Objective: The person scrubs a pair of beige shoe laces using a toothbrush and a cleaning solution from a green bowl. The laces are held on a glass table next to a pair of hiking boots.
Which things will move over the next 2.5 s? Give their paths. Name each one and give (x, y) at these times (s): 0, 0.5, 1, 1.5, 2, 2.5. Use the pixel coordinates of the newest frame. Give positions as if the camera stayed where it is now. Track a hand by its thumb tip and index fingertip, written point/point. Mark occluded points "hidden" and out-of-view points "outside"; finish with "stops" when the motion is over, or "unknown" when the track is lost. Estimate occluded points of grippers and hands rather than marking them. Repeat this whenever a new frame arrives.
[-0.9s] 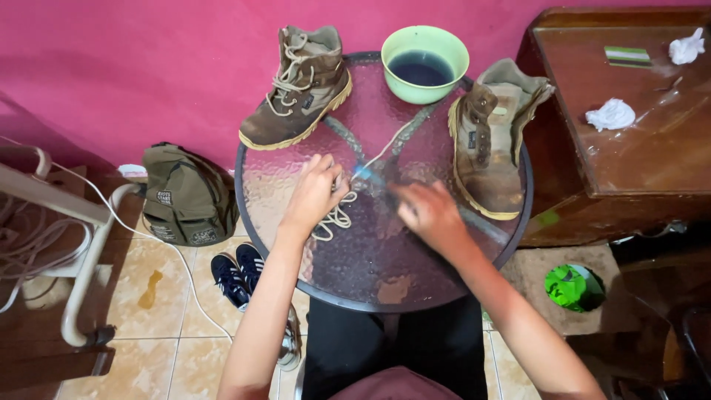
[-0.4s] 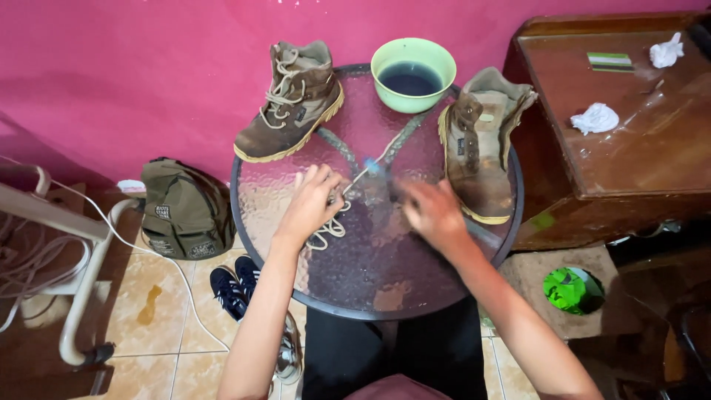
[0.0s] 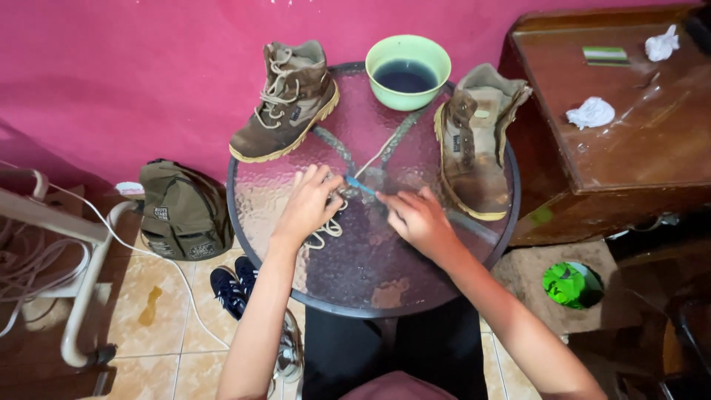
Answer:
blue toothbrush: (366, 189) (392, 164) (362, 194) (396, 161) (368, 186) (393, 164)
right hand: (391, 211)/(382, 199) (408, 188)/(402, 176) (389, 214)/(377, 203) (410, 184)/(406, 174) (386, 210)/(385, 197) (411, 190)/(405, 177)

